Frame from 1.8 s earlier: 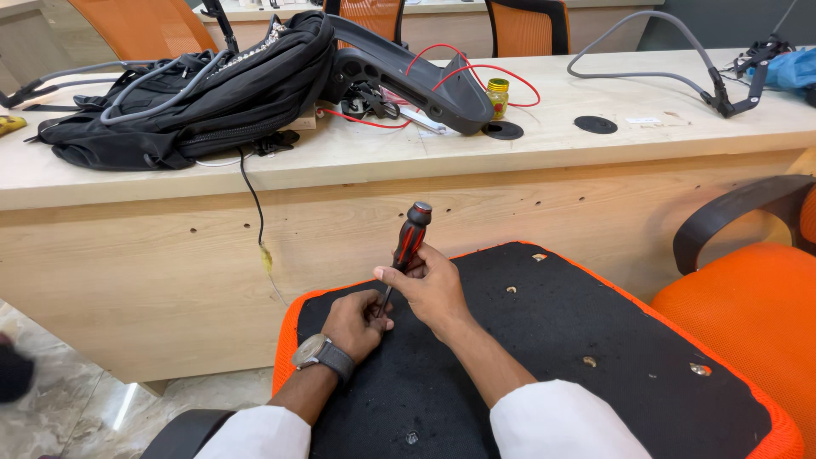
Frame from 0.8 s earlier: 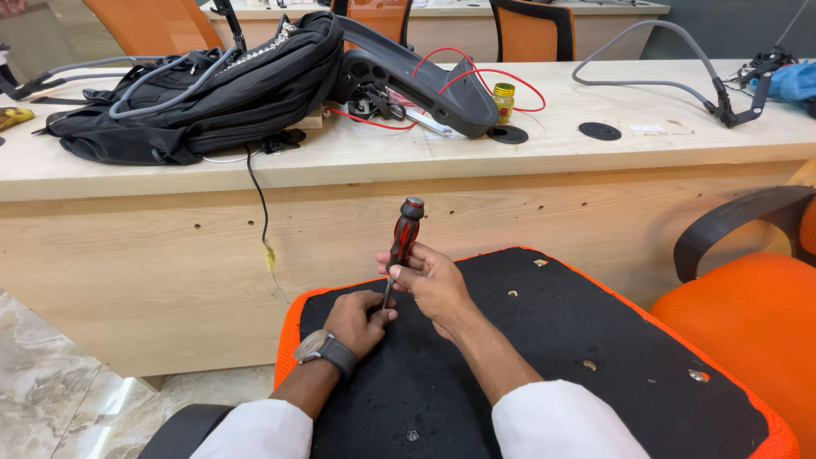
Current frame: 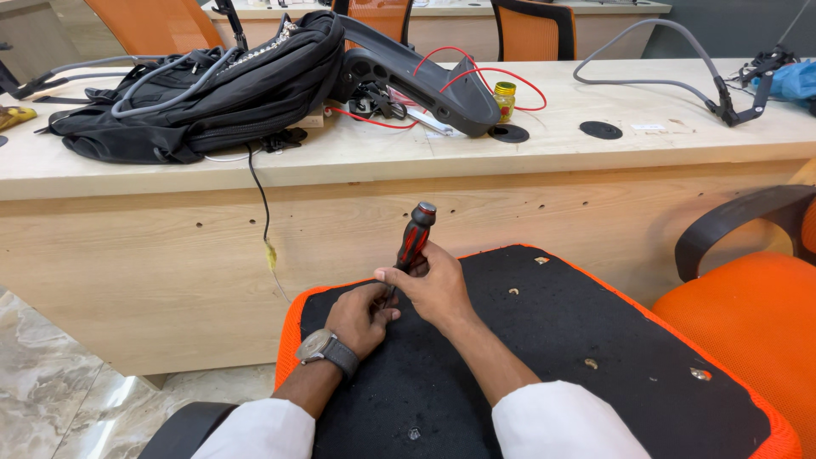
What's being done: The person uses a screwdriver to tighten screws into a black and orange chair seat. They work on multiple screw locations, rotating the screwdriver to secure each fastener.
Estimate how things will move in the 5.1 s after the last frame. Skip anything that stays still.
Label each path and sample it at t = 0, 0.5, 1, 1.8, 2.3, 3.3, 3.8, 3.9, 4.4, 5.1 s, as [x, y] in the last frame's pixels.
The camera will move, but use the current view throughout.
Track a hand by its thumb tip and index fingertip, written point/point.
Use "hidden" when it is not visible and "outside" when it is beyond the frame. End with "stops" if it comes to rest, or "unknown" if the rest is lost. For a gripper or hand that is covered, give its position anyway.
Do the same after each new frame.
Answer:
right hand: [380, 274]/[400, 265] [379, 274]/[394, 251] [384, 275]/[394, 252] [387, 269]/[401, 261] [385, 270]/[400, 263] [392, 271]/[404, 261] [388, 274]/[400, 259] [386, 274]/[399, 262] [382, 273]/[395, 260] [397, 262]/[403, 258]

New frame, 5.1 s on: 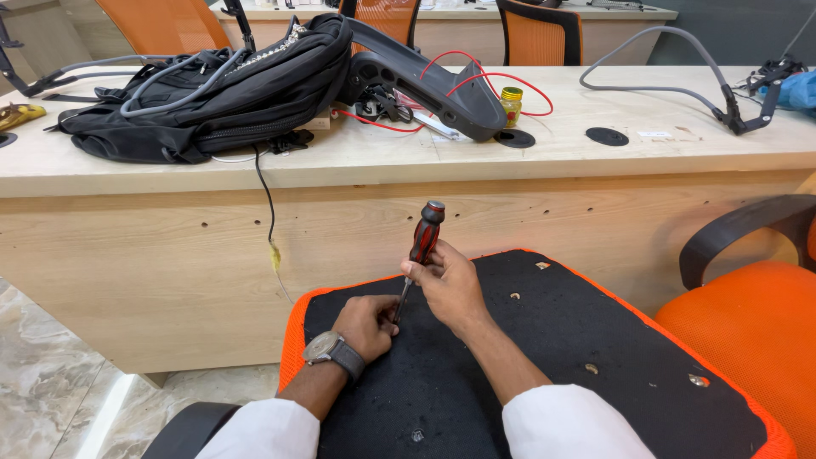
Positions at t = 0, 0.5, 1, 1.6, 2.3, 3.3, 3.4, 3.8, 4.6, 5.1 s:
right hand: [403, 264]/[409, 260] [404, 264]/[409, 260] [405, 264]/[411, 260] [408, 270]/[408, 245] [402, 273]/[405, 242] [400, 273]/[400, 250] [397, 276]/[398, 254] [387, 281]/[393, 256] [389, 280]/[402, 268] [391, 278]/[399, 256]

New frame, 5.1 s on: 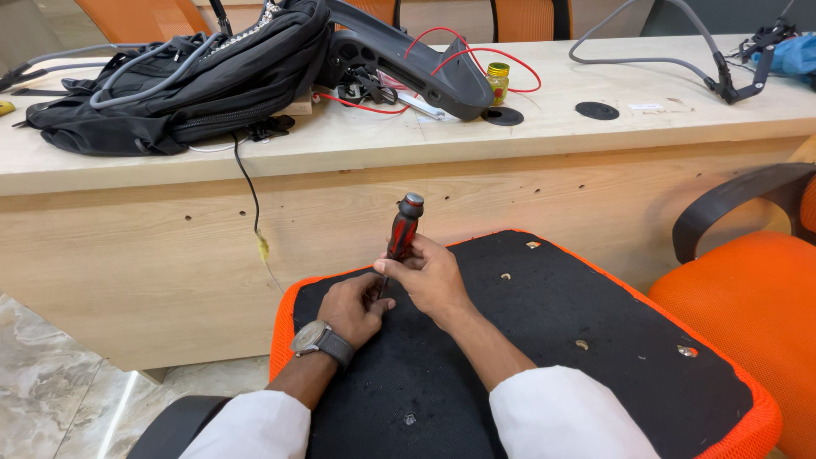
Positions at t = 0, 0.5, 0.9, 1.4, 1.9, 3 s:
red and black screwdriver: [399, 242] [387, 245] [392, 243] [441, 242] [455, 246] [453, 237]
left hand: [390, 303]/[383, 291] [386, 301]/[380, 297] [385, 301]/[385, 290] [426, 297]/[428, 292] [435, 300]/[438, 294] [424, 305]/[432, 295]
right hand: [378, 265]/[387, 241] [381, 272]/[374, 237] [370, 269]/[381, 252] [422, 260]/[427, 246] [428, 266]/[443, 249] [430, 250]/[438, 243]

